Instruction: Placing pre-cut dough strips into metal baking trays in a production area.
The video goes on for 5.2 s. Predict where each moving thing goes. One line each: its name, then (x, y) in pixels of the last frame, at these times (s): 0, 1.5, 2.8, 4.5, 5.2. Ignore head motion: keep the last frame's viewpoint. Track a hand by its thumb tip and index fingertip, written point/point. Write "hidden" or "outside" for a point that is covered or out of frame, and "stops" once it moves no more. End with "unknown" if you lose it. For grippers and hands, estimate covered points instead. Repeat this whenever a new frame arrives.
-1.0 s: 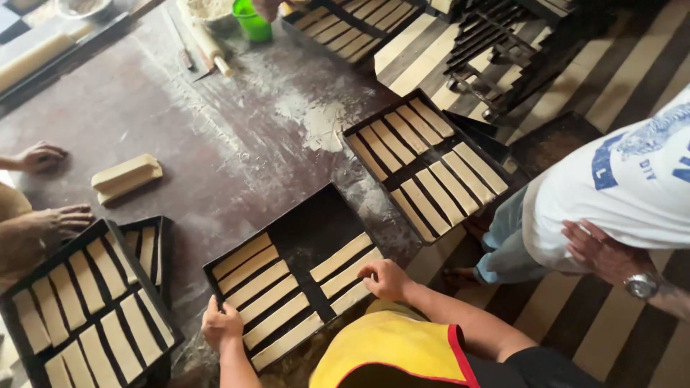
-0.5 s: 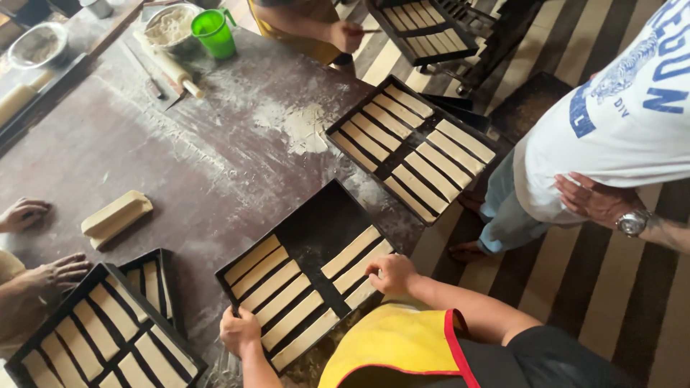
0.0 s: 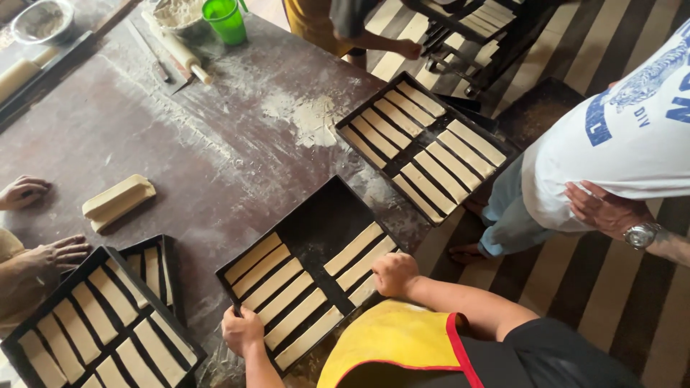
pale dough strip: hidden hidden hidden (123, 226) (286, 231)
left hand: (242, 307)/(234, 306) (248, 297)/(236, 295) (211, 295)/(198, 296) (100, 226)/(93, 222) (261, 235)/(263, 218)
right hand: (377, 273)/(380, 274) (373, 272)/(373, 267) (423, 222)/(449, 219) (416, 250)/(431, 240) (398, 252)/(385, 246)

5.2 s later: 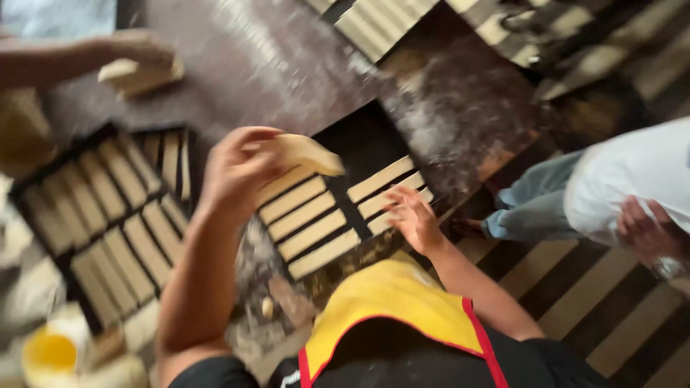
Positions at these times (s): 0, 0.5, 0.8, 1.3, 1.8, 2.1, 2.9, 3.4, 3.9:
pale dough strip: (302, 153) (355, 236) (332, 196) (317, 200) (313, 182) (305, 169) stops
pale dough strip: hidden hidden hidden hidden (316, 208) (316, 208) (325, 200) (320, 184) (317, 183)
left hand: (274, 152)/(278, 132) (333, 243)/(332, 234) (313, 204)/(311, 195) (299, 213)/(293, 211) (288, 190)/(285, 187) (292, 190)/(288, 185) (309, 215)/(308, 217) (306, 204)/(297, 190) (322, 223)/(313, 202)
right hand: (411, 198)/(397, 188) (376, 225)/(369, 216) (345, 184)/(343, 176) (341, 183)/(337, 180) (338, 164)/(336, 156) (340, 168)/(331, 151) (358, 183)/(355, 181) (356, 178)/(342, 160) (361, 188)/(355, 182)

